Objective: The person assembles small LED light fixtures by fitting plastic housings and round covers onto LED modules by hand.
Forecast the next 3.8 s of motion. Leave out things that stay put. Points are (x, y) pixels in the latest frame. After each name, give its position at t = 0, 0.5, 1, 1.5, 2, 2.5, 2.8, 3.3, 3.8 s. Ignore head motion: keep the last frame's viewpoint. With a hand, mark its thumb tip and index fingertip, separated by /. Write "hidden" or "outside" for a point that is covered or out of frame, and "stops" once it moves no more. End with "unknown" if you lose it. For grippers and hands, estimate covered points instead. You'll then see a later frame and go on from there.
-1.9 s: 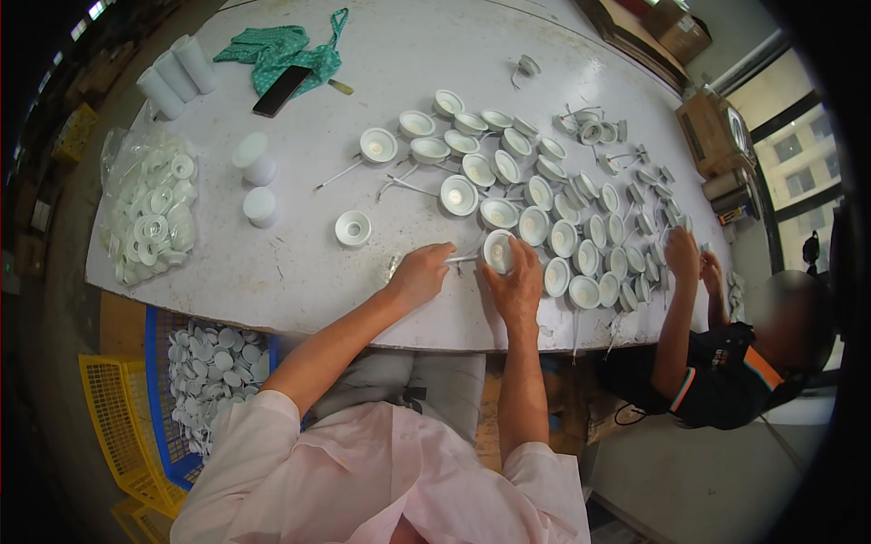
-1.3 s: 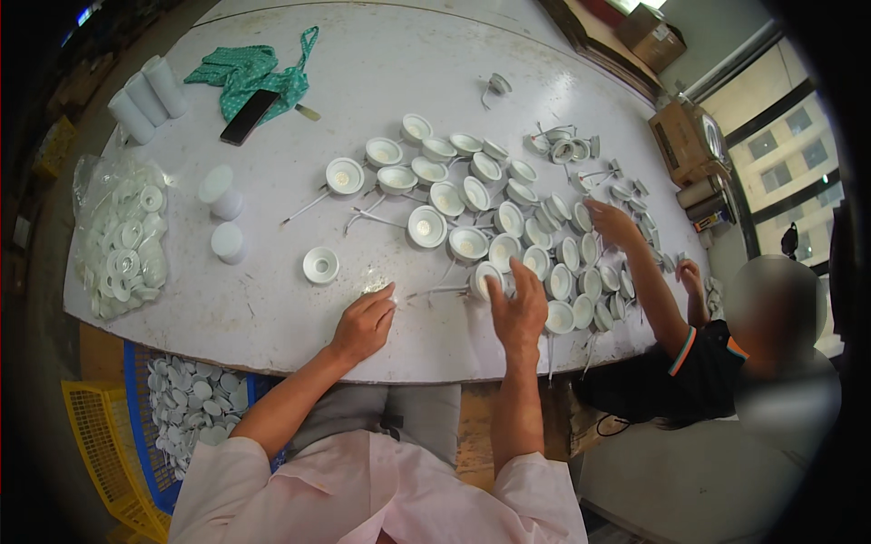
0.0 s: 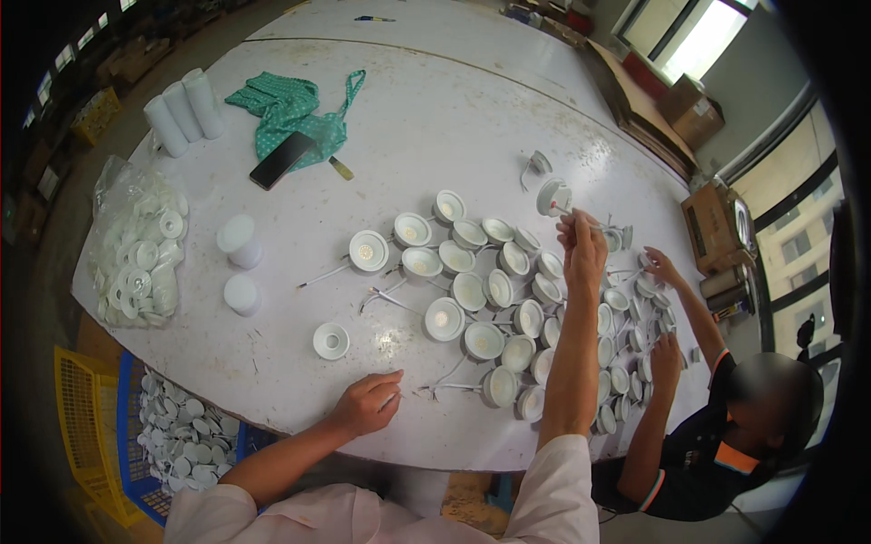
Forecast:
white round LED fixture with wire: (554, 199) (455, 370) (438, 377) (401, 376) (344, 376) (313, 381) (318, 379) (328, 387) (340, 393)
white plastic reflector cup: (331, 340) (331, 340) (331, 340) (331, 340) (331, 340) (340, 333) (344, 330) (322, 395) (335, 397)
left hand: (395, 395)/(396, 391) (406, 401)/(460, 393) (432, 427)/(429, 386) (395, 398)/(395, 377) (341, 402)/(341, 387) (312, 403)/(315, 385) (315, 400)/(319, 383) (322, 403)/(331, 392) (331, 411)/(337, 398)
right hand: (581, 217)/(571, 214) (492, 408)/(479, 401) (430, 428)/(421, 411) (424, 402)/(438, 383) (363, 376)/(373, 365) (342, 348)/(360, 308) (353, 338)/(367, 313) (332, 413)/(336, 366) (357, 392)/(359, 374)

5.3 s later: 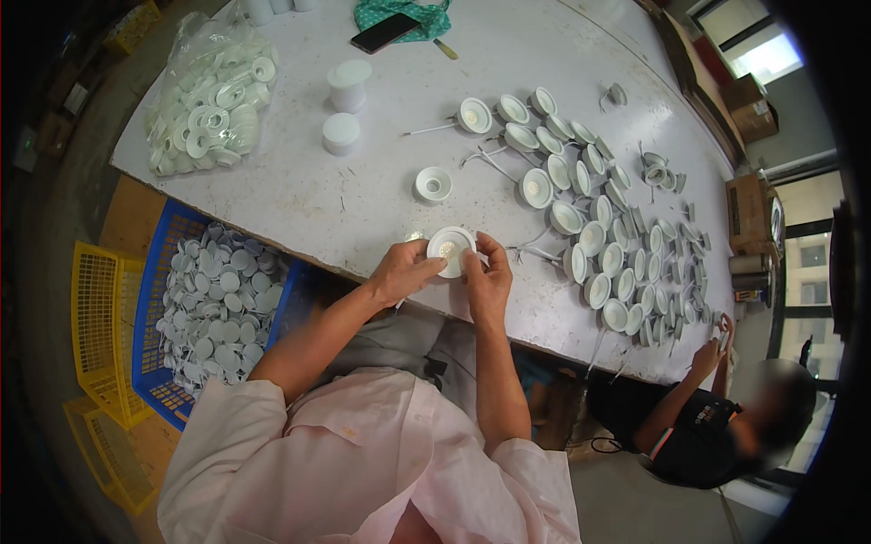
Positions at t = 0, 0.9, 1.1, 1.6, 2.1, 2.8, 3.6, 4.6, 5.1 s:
white round LED fixture with wire: (450, 252) (537, 235) (540, 236) stops
white round LED fixture with wire: (615, 95) (615, 95) (615, 95) (615, 95) (615, 95) (616, 93) (622, 213) (524, 296) (539, 254)
white plastic reflector cup: (450, 252) (537, 235) (540, 235) stops
left hand: (442, 262)/(445, 258) (470, 240)/(480, 230) (474, 240)/(482, 233) (468, 246)/(472, 239) (465, 253)/(470, 238) (462, 255)/(469, 241) (525, 238)/(539, 257) (445, 240)/(478, 301) (511, 266)/(529, 276)
right hand: (467, 253)/(478, 241) (523, 245)/(548, 232) (527, 245)/(552, 235) (592, 207)/(602, 202) (603, 128)/(609, 130) (604, 116)/(605, 118) (644, 238)/(632, 237) (472, 379)/(472, 373) (514, 354)/(518, 344)

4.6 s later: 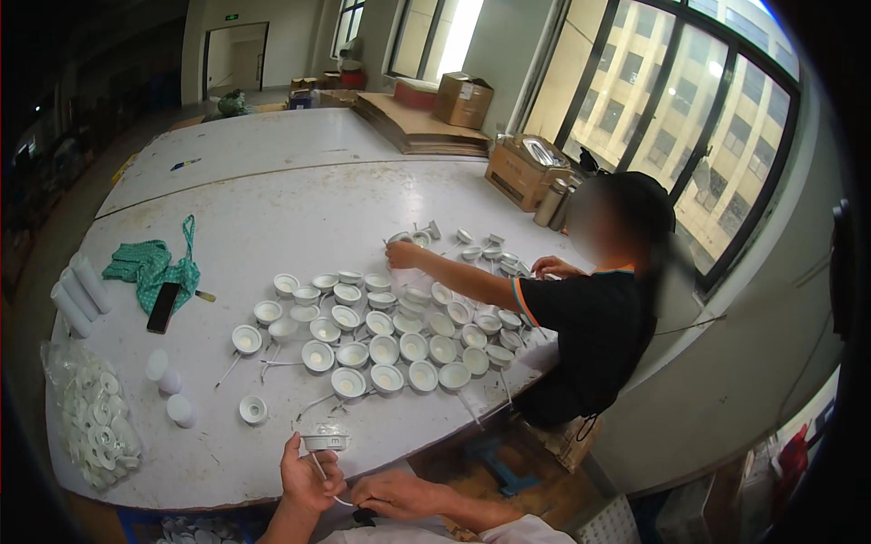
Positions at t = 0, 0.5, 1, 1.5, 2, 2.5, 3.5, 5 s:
white round LED fixture with wire: (325, 438) (309, 410) (330, 420) (285, 450) (274, 465) (267, 449) (277, 450) (294, 412)
white plastic reflector cup: (253, 409) (253, 409) (253, 409) (253, 409) (254, 404) (258, 401) (279, 449) (295, 412)
left hand: (283, 435)/(324, 458) (315, 424)/(341, 418) (341, 441)/(343, 434) (292, 464)/(300, 456) (281, 479)/(288, 472) (274, 464)/(281, 457) (279, 460)/(286, 454) (302, 429)/(301, 419)
right hand: (364, 506)/(360, 502) (387, 468)/(382, 460) (348, 419)/(347, 406) (305, 414)/(308, 398) (260, 420)/(257, 388) (266, 415)/(261, 388) (288, 442)/(285, 434) (307, 432)/(283, 395)

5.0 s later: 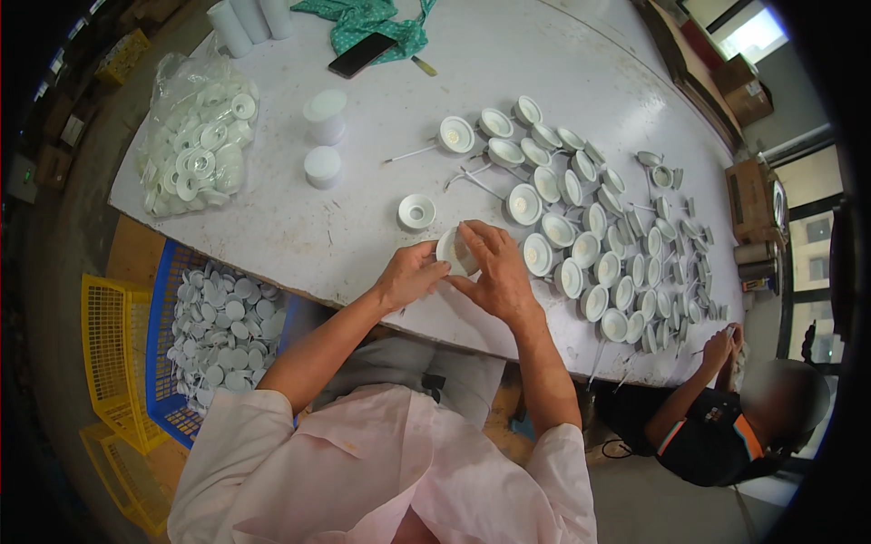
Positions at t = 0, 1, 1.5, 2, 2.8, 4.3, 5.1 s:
white round LED fixture with wire: (457, 250) (487, 184) stops
white round LED fixture with wire: (648, 159) (648, 159) (648, 159) (636, 153) (614, 214) (396, 278) (376, 268)
white plastic reflector cup: (457, 250) (487, 184) stops
left hand: (447, 269)/(452, 256) (432, 272)/(435, 259) (426, 273)/(431, 264) (421, 277)/(425, 269) (444, 276)/(442, 257) (391, 291)/(400, 281) (377, 280)/(386, 267)
right hand: (455, 279)/(462, 226) (515, 183)/(523, 160) (630, 171)/(641, 171) (627, 157)/(645, 154) (573, 240)/(633, 192) (430, 242)/(446, 212) (419, 221)/(435, 193)

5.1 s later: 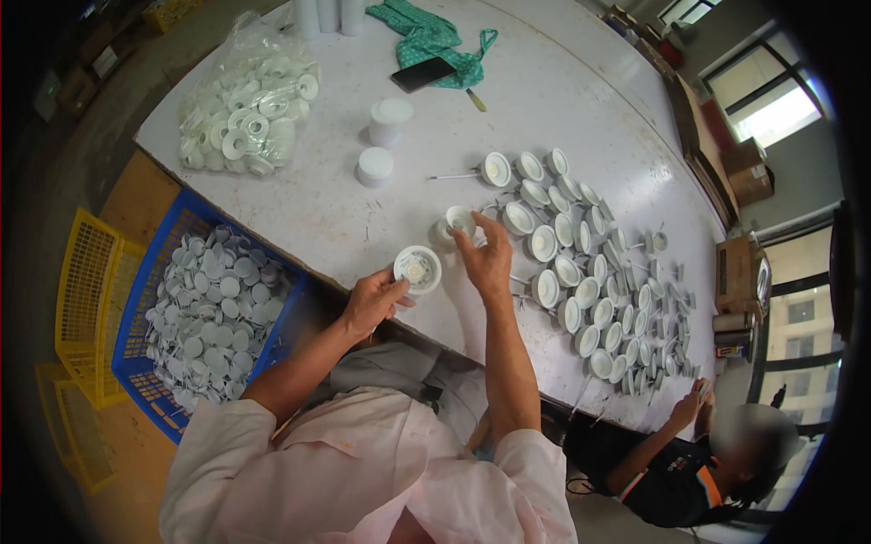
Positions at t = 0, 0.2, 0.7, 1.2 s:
white round LED fixture with wire: (416, 269) (419, 266) (426, 273) (432, 283)
white plastic reflector cup: (460, 220) (450, 249) (426, 273) (432, 283)
left hand: (406, 283)/(412, 274) (408, 279)/(414, 274) (415, 282)/(416, 278) (423, 289)/(425, 283)
right hand: (454, 238)/(474, 217) (444, 271)/(462, 238) (426, 299)/(440, 253) (446, 281)/(446, 274)

